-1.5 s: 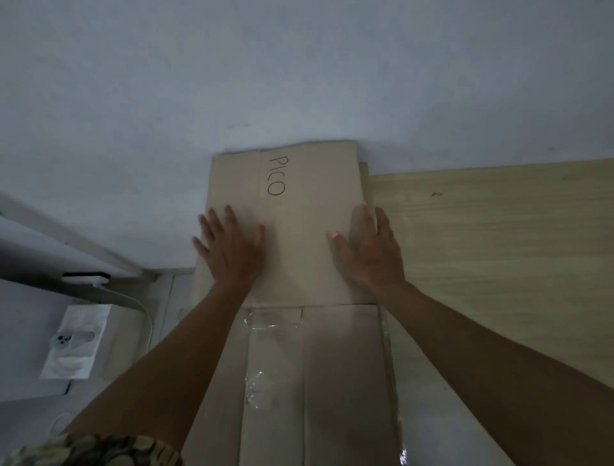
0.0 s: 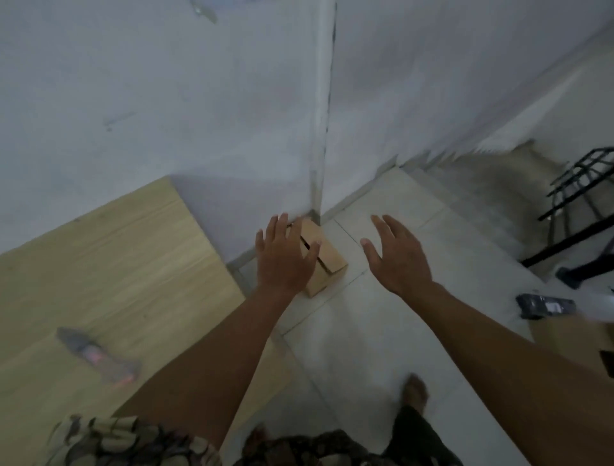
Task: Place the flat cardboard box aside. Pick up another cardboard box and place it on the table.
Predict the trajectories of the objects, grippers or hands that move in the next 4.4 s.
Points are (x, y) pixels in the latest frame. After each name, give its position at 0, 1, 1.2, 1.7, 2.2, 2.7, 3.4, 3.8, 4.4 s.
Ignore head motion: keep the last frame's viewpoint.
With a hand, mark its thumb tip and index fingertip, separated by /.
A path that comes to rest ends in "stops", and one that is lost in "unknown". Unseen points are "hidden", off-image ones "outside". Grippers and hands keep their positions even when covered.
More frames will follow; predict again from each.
small brown cardboard box: (320, 256) (320, 256) (314, 252) (331, 244) (341, 154) (116, 124) outside outside outside
left hand: (315, 243)/(297, 223) (333, 283)/(303, 280) (326, 285)/(298, 285) (332, 264)/(312, 264) (334, 160)/(302, 171) (53, 150)/outside outside outside outside
right hand: (365, 241)/(376, 218) (344, 274)/(348, 252) (337, 277)/(338, 257) (347, 256)/(349, 241) (361, 143)/(363, 135) (178, 86)/(201, 83) outside outside outside

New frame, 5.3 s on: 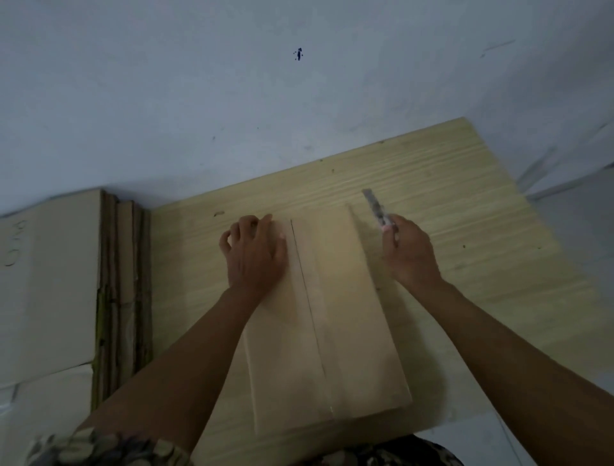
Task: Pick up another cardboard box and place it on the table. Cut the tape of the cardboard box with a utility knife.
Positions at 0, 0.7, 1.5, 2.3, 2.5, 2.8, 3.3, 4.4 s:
small brown cardboard box: (317, 315) (315, 322) (319, 319) (320, 320) (322, 320) (323, 323) (323, 327) (320, 337)
clear and pink utility knife: (383, 219) (300, 246) (274, 233) (280, 234) (290, 237) (294, 240) (302, 248) (307, 267)
left hand: (278, 238)/(267, 223) (275, 233)/(268, 229) (270, 236)/(270, 231) (275, 237)/(270, 232) (277, 236)/(272, 231) (276, 234)/(274, 230) (282, 237)/(278, 234) (285, 240)/(281, 237)
right hand: (389, 225)/(383, 223) (294, 253)/(297, 239) (275, 245)/(270, 245) (272, 242)/(278, 238) (281, 243)/(287, 244) (286, 247)/(293, 242) (295, 256)/(302, 251) (303, 279)/(307, 269)

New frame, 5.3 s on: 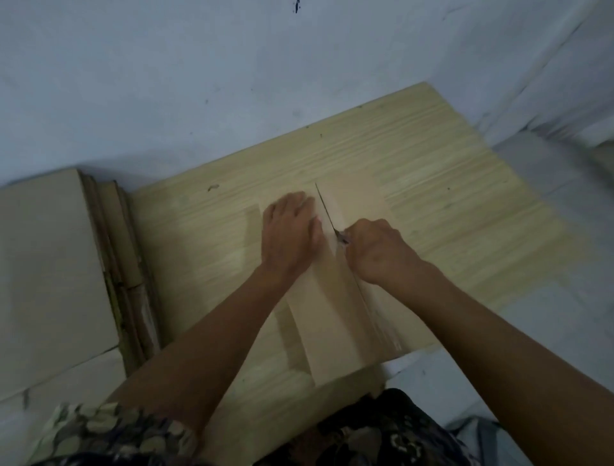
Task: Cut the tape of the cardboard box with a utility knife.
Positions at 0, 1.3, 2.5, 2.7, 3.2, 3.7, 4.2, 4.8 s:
small brown cardboard box: (343, 269) (349, 256) (355, 255) (355, 253) (364, 253) (370, 251) (369, 250) (359, 251)
clear and pink utility knife: (343, 237) (370, 277) (397, 307) (395, 308) (403, 313) (409, 321) (411, 321) (414, 321)
left hand: (315, 220)/(306, 203) (367, 355)/(331, 274) (373, 345)/(331, 268) (369, 339)/(329, 270) (370, 331)/(356, 288) (376, 322)/(356, 286) (374, 320)/(355, 283) (373, 313)/(352, 278)
right hand: (348, 241)/(349, 234) (378, 286)/(377, 276) (413, 316)/(405, 306) (409, 320)/(402, 309) (418, 330)/(410, 320) (425, 335)/(416, 325) (429, 338)/(417, 326) (429, 342)/(422, 333)

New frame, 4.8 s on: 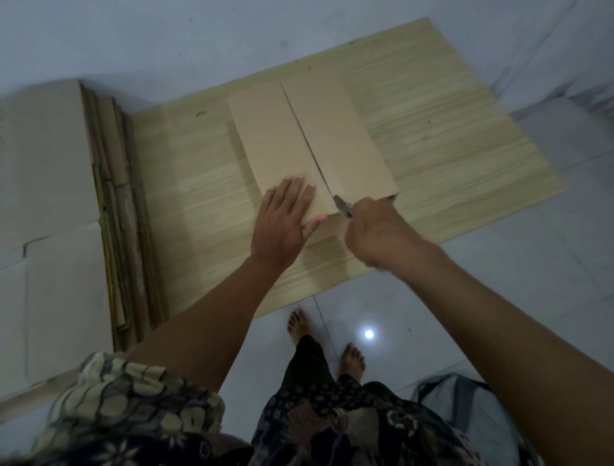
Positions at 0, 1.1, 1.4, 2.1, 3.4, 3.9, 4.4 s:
small brown cardboard box: (311, 154) (318, 154) (318, 154) (318, 141) (322, 133) (314, 126) (316, 123)
clear and pink utility knife: (346, 208) (367, 234) (363, 222) (361, 201) (367, 192) (369, 194) (364, 201)
left hand: (320, 213)/(307, 183) (321, 217)/(315, 193) (318, 196)/(322, 186) (324, 189)/(331, 174) (343, 186)/(338, 163) (346, 159)/(333, 155) (338, 150)/(332, 153)
right hand: (355, 225)/(355, 223) (371, 243)/(364, 247) (368, 229)/(359, 206) (369, 211)/(364, 190) (373, 200)/(372, 178) (372, 195)/(368, 178) (367, 206)/(368, 185)

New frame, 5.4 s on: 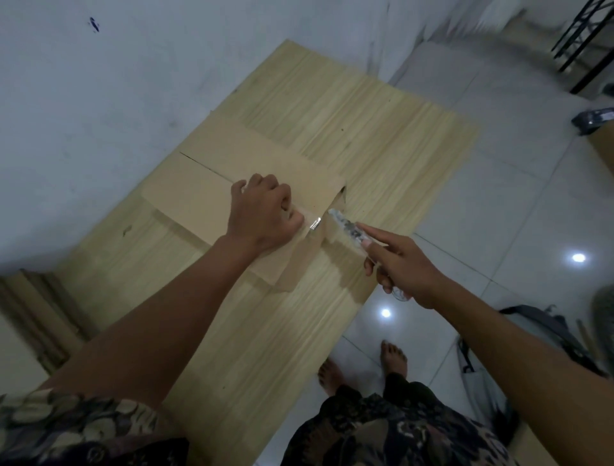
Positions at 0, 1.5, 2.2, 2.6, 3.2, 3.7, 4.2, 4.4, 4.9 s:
small brown cardboard box: (246, 192) (241, 199) (242, 198) (244, 198) (253, 205) (284, 209) (285, 186) stops
clear and pink utility knife: (359, 237) (332, 248) (329, 262) (335, 203) (266, 113) (299, 115) (311, 112) (308, 113) (310, 118)
left hand: (294, 211)/(283, 209) (271, 228)/(281, 204) (281, 223)/(280, 199) (261, 187)/(234, 178) (230, 147)/(191, 149) (274, 132)/(229, 136) (296, 131)/(251, 124) (298, 135)/(253, 124) (298, 140)/(252, 126)
right hand: (362, 240)/(354, 220) (331, 245)/(321, 229) (334, 263)/(321, 247) (344, 207)/(327, 192) (273, 118)/(273, 123) (303, 111)/(294, 114) (314, 108)/(303, 112) (309, 107)/(297, 114) (311, 112)/(298, 120)

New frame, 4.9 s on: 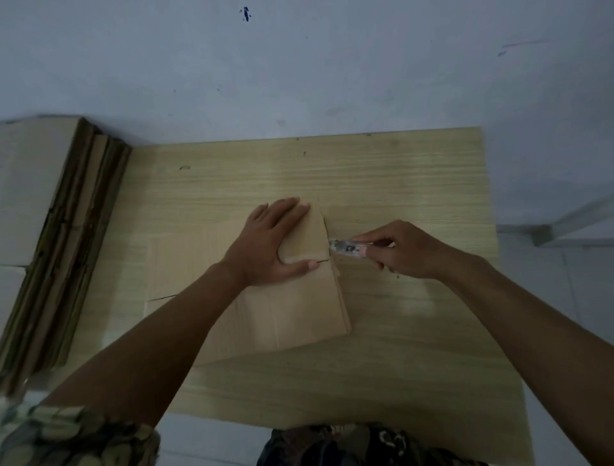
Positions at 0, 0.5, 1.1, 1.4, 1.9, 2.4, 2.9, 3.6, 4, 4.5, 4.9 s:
small brown cardboard box: (249, 286) (243, 278) (235, 270) (232, 270) (229, 274) (234, 269) (245, 265) (246, 258) (253, 251) (255, 246) (257, 242)
clear and pink utility knife: (357, 249) (357, 249) (355, 257) (352, 255) (355, 262) (355, 261) (360, 268) (362, 275) (376, 282) (386, 286) (381, 299)
left hand: (314, 259)/(302, 201) (328, 220)/(303, 202) (323, 217)/(306, 200) (317, 235)/(301, 217) (314, 270)/(292, 268) (313, 266)/(297, 267) (312, 270)/(301, 270) (286, 268)/(272, 266) (291, 271)/(280, 260) (329, 294)/(319, 267) (330, 293)/(317, 265)
right hand: (361, 246)/(349, 237) (359, 248)/(347, 238) (358, 256)/(347, 242) (355, 257)/(344, 243) (358, 264)/(347, 249) (356, 265)/(347, 249) (362, 267)/(350, 256) (365, 273)/(356, 261) (383, 282)/(373, 276) (391, 288)/(387, 280) (389, 305)/(386, 282)

